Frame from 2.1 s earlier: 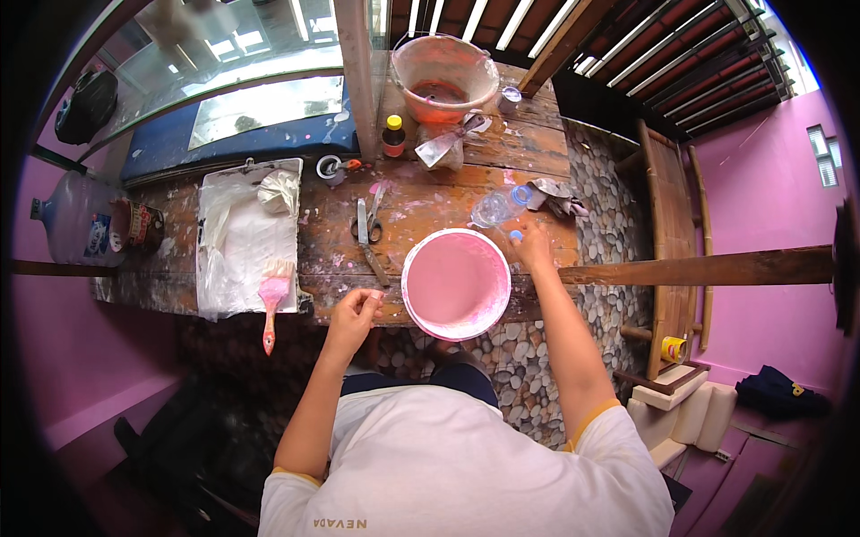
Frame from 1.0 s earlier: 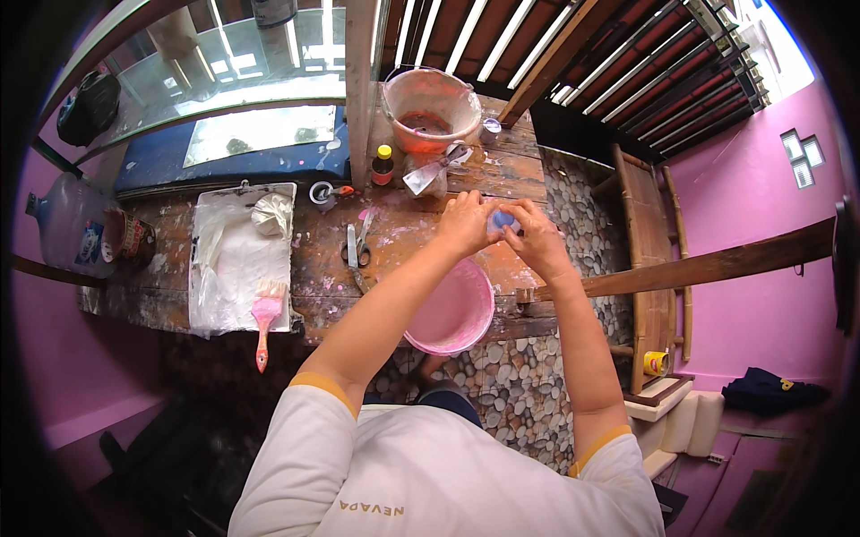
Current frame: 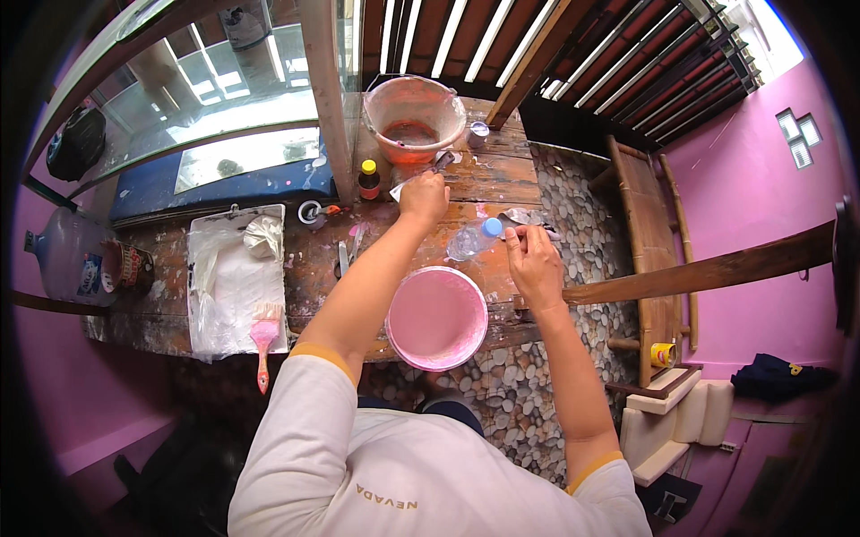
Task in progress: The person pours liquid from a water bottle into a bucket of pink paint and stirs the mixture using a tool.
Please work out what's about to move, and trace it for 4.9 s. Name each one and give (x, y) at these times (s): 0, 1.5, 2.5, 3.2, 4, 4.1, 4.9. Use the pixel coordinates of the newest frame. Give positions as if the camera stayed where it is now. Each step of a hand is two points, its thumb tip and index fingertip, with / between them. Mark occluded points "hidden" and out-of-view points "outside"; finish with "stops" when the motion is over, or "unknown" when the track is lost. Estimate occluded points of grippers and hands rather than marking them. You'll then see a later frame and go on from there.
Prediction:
putty knife with black handle: (419, 179) (440, 195) (483, 338) (485, 353) (462, 358) (459, 344) (433, 360)
white bucket of pink paint: (437, 318) (437, 318) (437, 318) (450, 332) (448, 348) (449, 351) (447, 342)
left hand: (450, 191)/(440, 185) (431, 205)/(428, 197) (388, 290)/(383, 278) (417, 319)/(414, 297) (411, 328)/(411, 308) stops
right hand: (510, 234)/(522, 236) (497, 283)/(508, 273) (519, 343)/(528, 334) (497, 353)/(506, 345) (460, 359)/(467, 347) (457, 350)/(465, 338) (441, 361)/(450, 351)

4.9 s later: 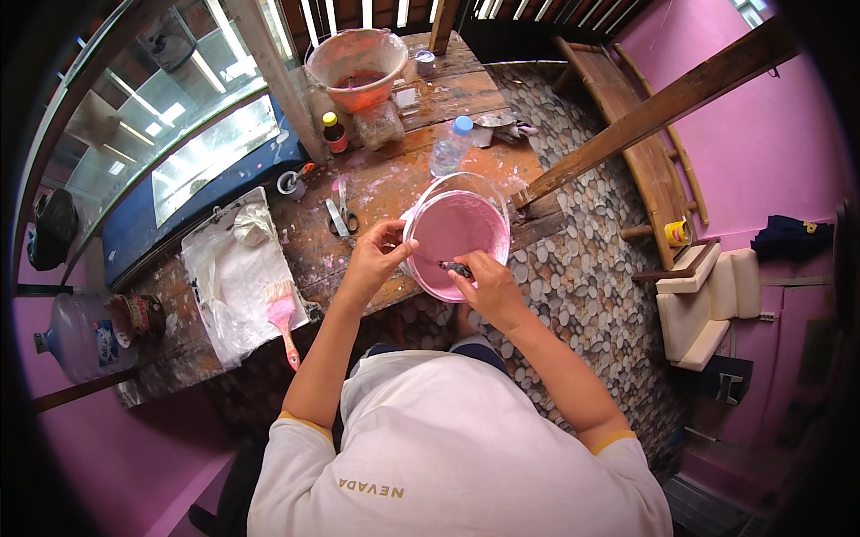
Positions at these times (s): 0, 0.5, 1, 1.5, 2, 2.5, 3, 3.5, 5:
putty knife with black handle: (447, 266) (441, 265) (431, 256) (441, 255) (443, 249) (450, 241) (463, 233) (470, 245) (436, 267)
right hand: (459, 273)/(464, 260) (452, 272)/(459, 259) (444, 269)/(448, 254) (451, 265)/(455, 252) (451, 261)/(455, 248) (459, 254)/(465, 241) (467, 248)/(473, 235) (472, 256)/(475, 242) (443, 268)/(453, 262)

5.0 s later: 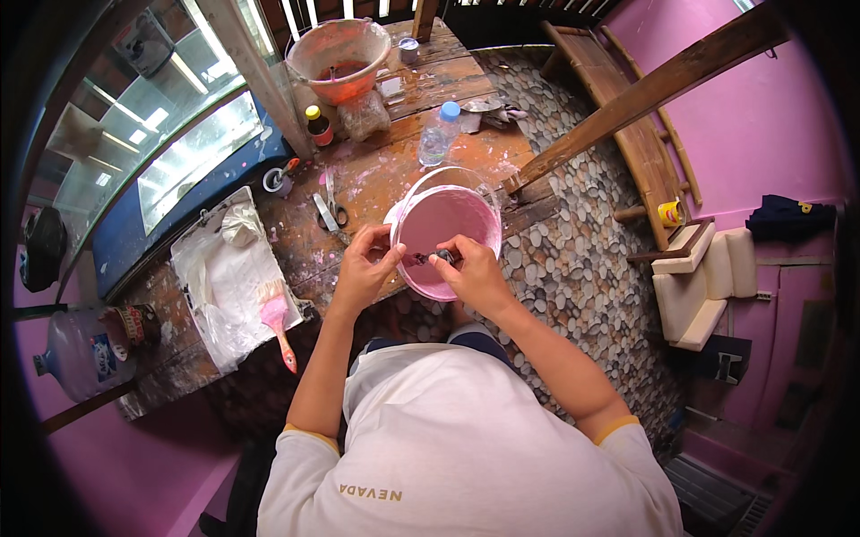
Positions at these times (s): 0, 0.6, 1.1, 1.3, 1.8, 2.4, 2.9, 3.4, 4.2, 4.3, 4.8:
putty knife with black handle: (429, 258) (450, 257) (453, 259) (461, 236) (461, 250) (464, 246) (466, 256) (436, 271) (462, 222) (466, 228) (448, 267)
right hand: (436, 259)/(446, 252) (455, 265)/(462, 255) (457, 264)/(464, 251) (462, 247)/(468, 235) (465, 259)/(471, 245) (468, 254)/(476, 242) (475, 257)/(482, 246) (447, 278)/(451, 264) (472, 238)/(474, 226) (474, 243)/(477, 231) (454, 274)/(461, 263)

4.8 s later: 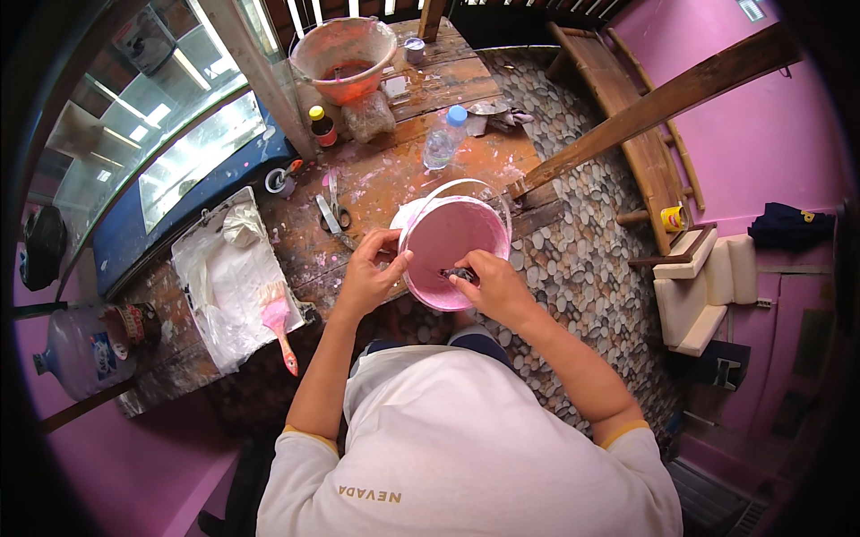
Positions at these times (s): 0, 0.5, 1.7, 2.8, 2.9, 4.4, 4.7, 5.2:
putty knife with black handle: (451, 273) (470, 238) (438, 250) (463, 265) (461, 268) (441, 254) (438, 223) (431, 227)
white bucket of pink paint: (456, 252) (453, 253) (454, 251) (450, 250) (451, 250) (436, 235) stops
left hand: (411, 257)/(408, 239) (409, 258)/(406, 241) (409, 258)/(406, 241) (405, 256)/(403, 239) (406, 256)/(403, 239) (392, 240)/(389, 226) (387, 234)/(384, 224) (375, 210)/(370, 203)
right hand: (457, 280)/(464, 269) (474, 250)/(481, 239) (447, 270)/(447, 254) (469, 277)/(472, 265) (467, 279)/(470, 266) (447, 259)/(452, 246) (443, 236)/(450, 224) (439, 238)/(446, 227)

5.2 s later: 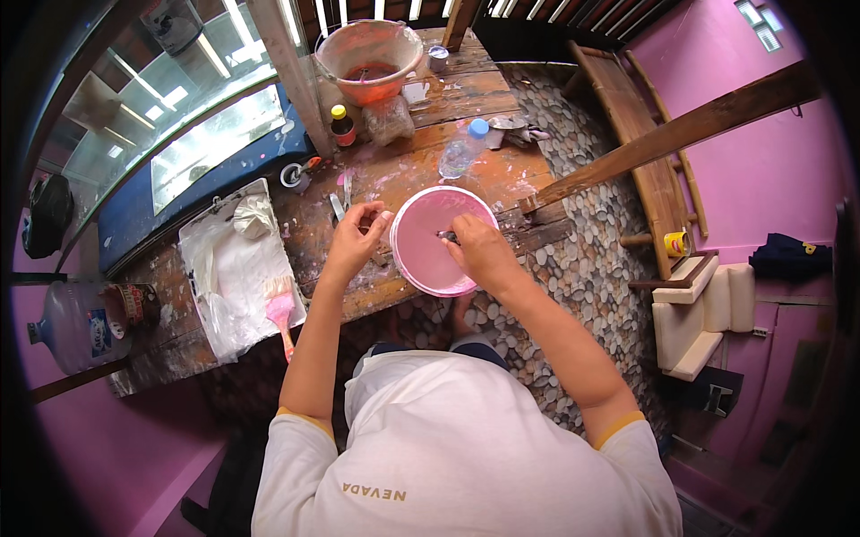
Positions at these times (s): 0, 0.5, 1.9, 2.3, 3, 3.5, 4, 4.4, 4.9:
blue bottle cap: (478, 129) (478, 129) (482, 130) (482, 130) (420, 137) (391, 196) stops
putty knife with black handle: (445, 235) (449, 245) (449, 240) (446, 241) (454, 241) (445, 261) (445, 261) (441, 255) (453, 256)
left hand: (391, 214)/(386, 206) (475, 134)/(476, 108) (485, 142)/(485, 121) (493, 140)/(478, 121) (427, 149)/(419, 134) (389, 202)/(391, 186) (452, 180)/(449, 130) (468, 178)/(470, 134) (464, 160)/(453, 122)
right hand: (451, 247)/(459, 236) (453, 253)/(462, 242) (452, 248)/(460, 237) (448, 248)/(458, 238) (453, 249)/(462, 238) (447, 265)/(455, 253) (448, 265)/(456, 255) (447, 262)/(455, 252) (454, 264)/(462, 253)

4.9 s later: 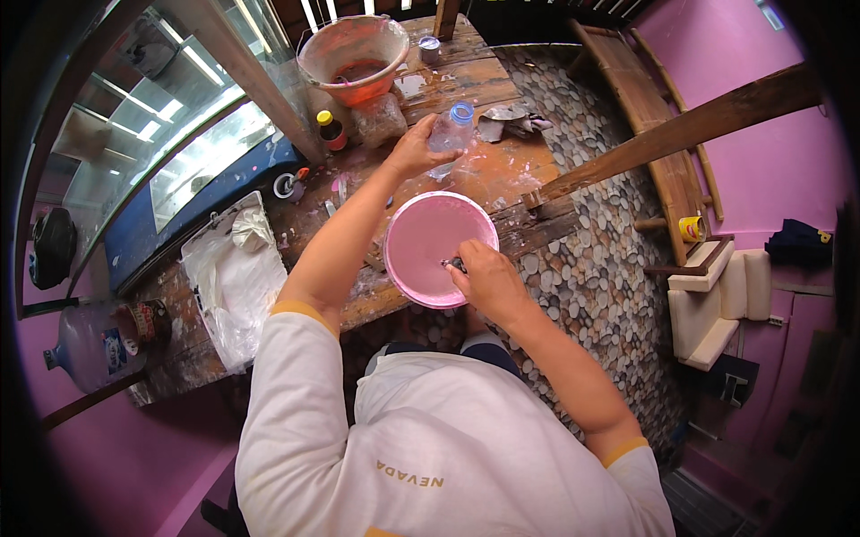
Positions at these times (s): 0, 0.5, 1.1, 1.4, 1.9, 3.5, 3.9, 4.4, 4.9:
clear plastic water bottle: (450, 137) (394, 166) (356, 187) (354, 187) (370, 184) (367, 158) stops
putty knife with black handle: (451, 263) (477, 251) (473, 254) (473, 253) (473, 247) (457, 255) (432, 266) (429, 262) (426, 260)
left hand: (462, 158)/(449, 118) (390, 186)/(400, 139) (359, 212)/(381, 173) (357, 212)/(382, 176) (369, 209)/(373, 160) (386, 170)/(353, 147) (370, 200)/(352, 193) (397, 206)/(389, 194) (395, 214)/(387, 199)
right hand: (453, 272)/(461, 260) (483, 258)/(492, 245) (481, 257)/(490, 245) (478, 254)/(490, 246) (481, 249)/(493, 238) (456, 260)/(464, 247) (436, 268)/(444, 255) stops

